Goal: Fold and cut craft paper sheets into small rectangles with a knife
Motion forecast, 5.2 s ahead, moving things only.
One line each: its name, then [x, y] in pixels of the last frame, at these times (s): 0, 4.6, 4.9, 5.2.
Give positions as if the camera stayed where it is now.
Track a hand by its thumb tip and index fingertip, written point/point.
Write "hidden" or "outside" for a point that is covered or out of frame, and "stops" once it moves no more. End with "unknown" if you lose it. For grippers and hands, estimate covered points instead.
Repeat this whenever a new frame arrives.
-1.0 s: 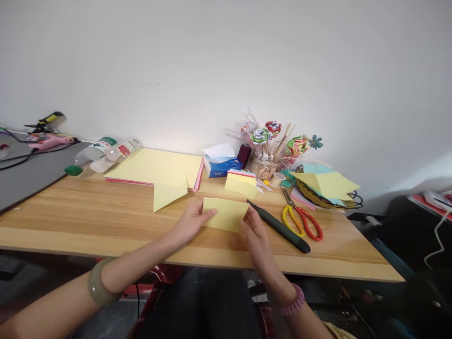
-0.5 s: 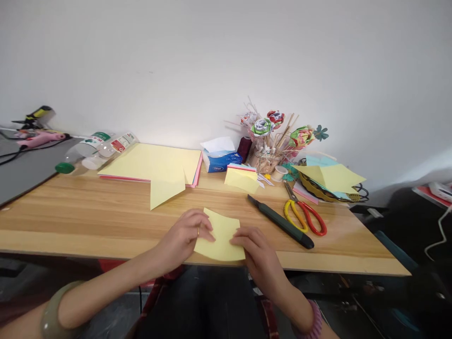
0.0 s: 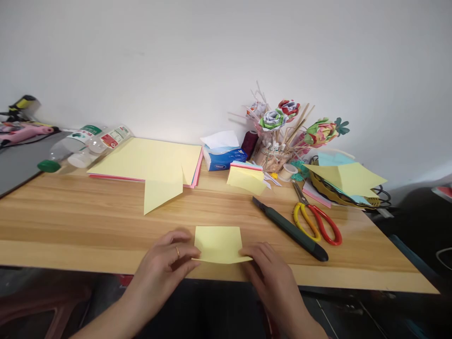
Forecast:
right hand: [249, 258]/[240, 257] [246, 242]/[241, 255] [246, 241]/[241, 248] [220, 276]/[222, 252]

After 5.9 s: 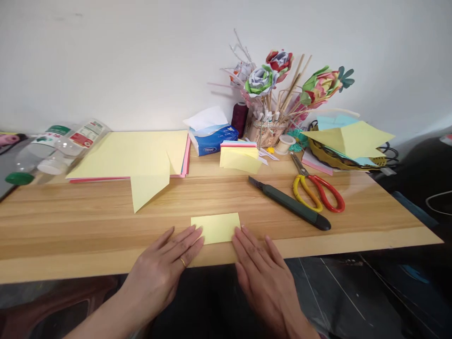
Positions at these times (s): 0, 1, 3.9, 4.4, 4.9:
dark green craft knife: [291, 204] [291, 204] [247, 279] [248, 265] [250, 258]
left hand: [174, 258]/[204, 241] [187, 267]/[196, 245] unknown
right hand: [236, 257]/[226, 237] [226, 273]/[226, 244] [266, 310]/[253, 278] [265, 295]/[251, 263] [265, 284]/[250, 251]

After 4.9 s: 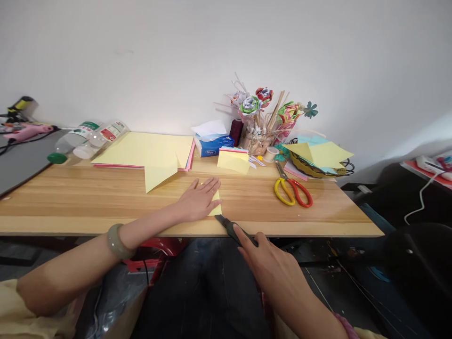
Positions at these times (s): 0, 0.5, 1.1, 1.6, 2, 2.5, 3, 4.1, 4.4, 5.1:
dark green craft knife: [237, 234] [238, 232] [236, 225] [236, 223] [235, 223] [234, 221] [232, 214] [226, 198] [226, 188] [253, 190]
left hand: [221, 200]/[220, 183] [221, 200]/[220, 183] [220, 200]/[220, 183] [215, 195]/[218, 182] [213, 196]/[215, 184] [213, 196]/[214, 183] [213, 196]/[212, 182] [213, 196]/[212, 182] [212, 196]/[212, 182] [211, 183]/[212, 180]
right hand: [246, 251]/[237, 227] [249, 251]/[239, 227] [245, 239]/[237, 219] [242, 237]/[235, 217] [242, 235]/[234, 215] [242, 233]/[234, 212] [239, 226]/[232, 207] [232, 206]/[229, 192] [232, 197]/[229, 183] [249, 195]/[248, 181]

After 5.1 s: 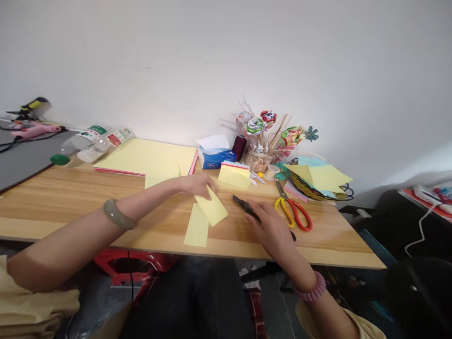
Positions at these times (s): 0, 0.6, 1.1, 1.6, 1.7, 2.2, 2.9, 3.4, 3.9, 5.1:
dark green craft knife: [253, 211] [264, 215] stops
small yellow paper rectangle: [211, 205] [238, 178] [236, 188] [236, 188] [236, 188] hidden hidden hidden hidden hidden
small yellow paper rectangle: [197, 227] [197, 227] [207, 210] [233, 191] [234, 192] [233, 190] hidden hidden hidden hidden
left hand: [210, 198]/[212, 194] [217, 197]/[222, 183] [207, 200]/[210, 194] [226, 182]/[224, 177] [226, 184]/[224, 179] [228, 180]/[226, 176] [227, 184]/[220, 167] [227, 171]/[224, 166] [227, 185]/[228, 160] [229, 182]/[234, 158]
right hand: [248, 213]/[247, 199] [242, 178]/[244, 170] [256, 188]/[255, 181] [244, 193]/[246, 187] [242, 193]/[243, 188] [242, 188]/[244, 183] [248, 169]/[251, 165] [244, 181]/[245, 177] unknown

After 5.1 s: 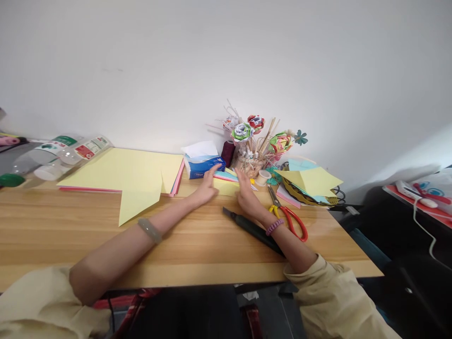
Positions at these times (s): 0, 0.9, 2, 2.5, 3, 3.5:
stack of small colored paper rectangles: [227, 184] [229, 186] [244, 186] stops
larger folded yellow paper sheet: [139, 198] [139, 198] [139, 198] [140, 191] [181, 242] [187, 248]
left hand: [218, 192]/[222, 166] [224, 185]/[223, 169] [161, 169]/[165, 165] [133, 215]/[144, 208] [179, 277]/[179, 292] [165, 244]/[171, 230]
right hand: [229, 190]/[230, 175] [230, 184]/[231, 177] [252, 178]/[255, 177] unknown

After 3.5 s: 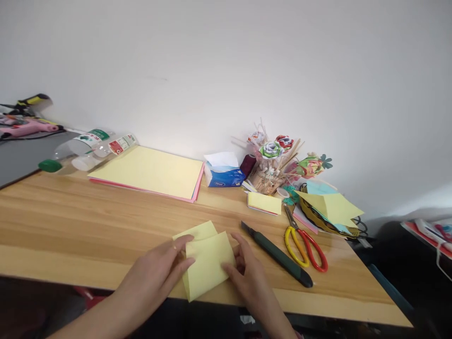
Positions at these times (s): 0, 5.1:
larger folded yellow paper sheet: [208, 262] [198, 251]
right hand: [227, 263]/[228, 235] [213, 235]/[211, 239]

